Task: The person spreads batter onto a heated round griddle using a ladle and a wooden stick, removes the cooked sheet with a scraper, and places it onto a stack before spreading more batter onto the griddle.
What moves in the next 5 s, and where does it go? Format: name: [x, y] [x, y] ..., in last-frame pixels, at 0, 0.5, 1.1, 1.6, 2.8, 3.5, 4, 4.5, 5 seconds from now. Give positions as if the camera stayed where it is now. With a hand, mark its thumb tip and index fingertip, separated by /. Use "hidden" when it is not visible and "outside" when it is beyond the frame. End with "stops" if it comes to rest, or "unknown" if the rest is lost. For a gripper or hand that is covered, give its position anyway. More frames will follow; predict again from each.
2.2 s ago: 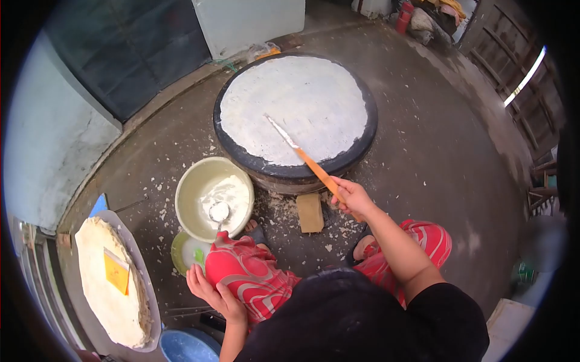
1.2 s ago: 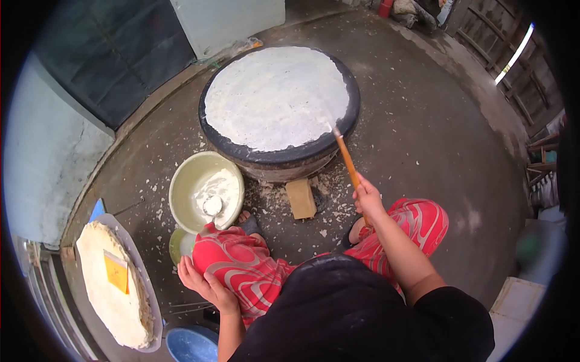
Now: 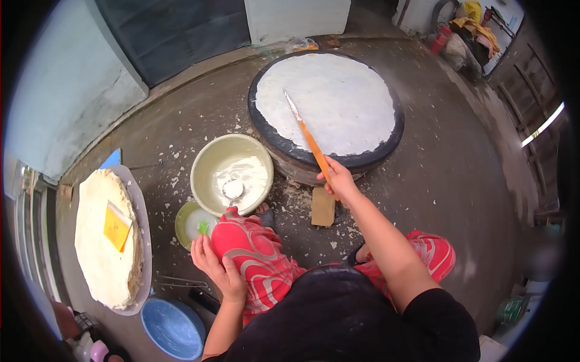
long wooden spreading stick: [312, 143] [288, 128] [301, 128] [293, 128] [299, 114] [259, 170] [221, 211] [216, 218] [216, 214]
left hand: [226, 257]/[206, 238] [224, 256]/[205, 236] [223, 256]/[203, 237] [221, 257]/[202, 237] [222, 256]/[202, 236] [197, 243]/[191, 231] [211, 252]/[209, 253] [203, 253]/[206, 254] [203, 253]/[205, 255]
right hand: [329, 168]/[325, 157] [298, 161]/[298, 149] [314, 158]/[312, 144] [312, 162]/[310, 149] [307, 141]/[305, 131] [295, 191]/[290, 179] [233, 207]/[229, 204] [228, 215]/[223, 211] [234, 208]/[227, 207]

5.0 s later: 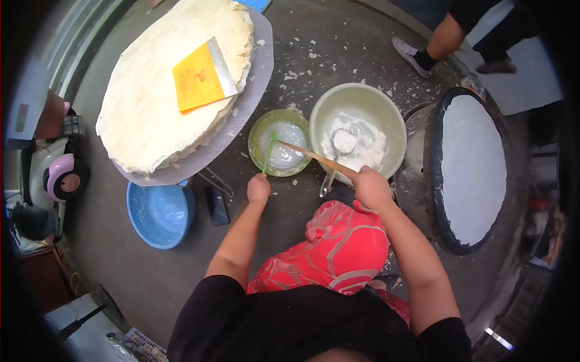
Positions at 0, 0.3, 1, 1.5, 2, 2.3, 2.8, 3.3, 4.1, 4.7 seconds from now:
long wooden spreading stick: [326, 162] [323, 170] [335, 158] [379, 153] [372, 155] stops
yellow scraper with metal blade: [203, 76] [203, 76] [203, 76] [203, 76] [205, 74] [205, 73] [327, 72] [465, 227] [506, 201] [505, 133]
left hand: [266, 175]/[265, 176] [264, 178]/[260, 174] [265, 178]/[271, 184] [284, 183]/[278, 164] [197, 91]/[171, 88] [213, 82]/[171, 74] [323, 113]/[330, 94] [416, 255]/[451, 237] [450, 226]/[449, 199] [452, 190]/[443, 167]
right hand: [357, 183]/[348, 173] [362, 192]/[352, 181] [364, 187]/[359, 173] [375, 197]/[388, 179] [375, 224]/[379, 212] [375, 232]/[378, 222] [429, 242]/[450, 231] [473, 248]/[479, 244] [511, 212]/[515, 213] [512, 141]/[516, 132]

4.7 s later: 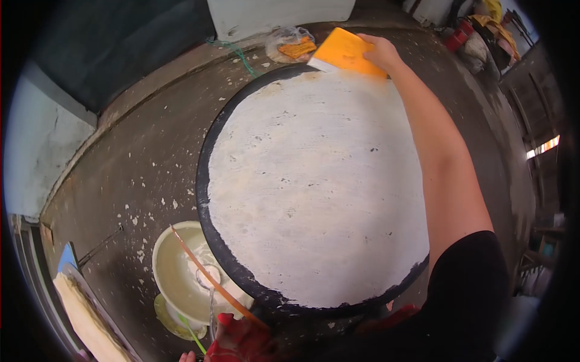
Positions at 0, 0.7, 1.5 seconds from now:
yellow scraper with metal blade: [349, 54] [209, 292] [429, 252]
left hand: outside/[208, 358] outside outside
right hand: [366, 55]/[359, 35] [203, 284]/[188, 288] [433, 268]/[442, 263]

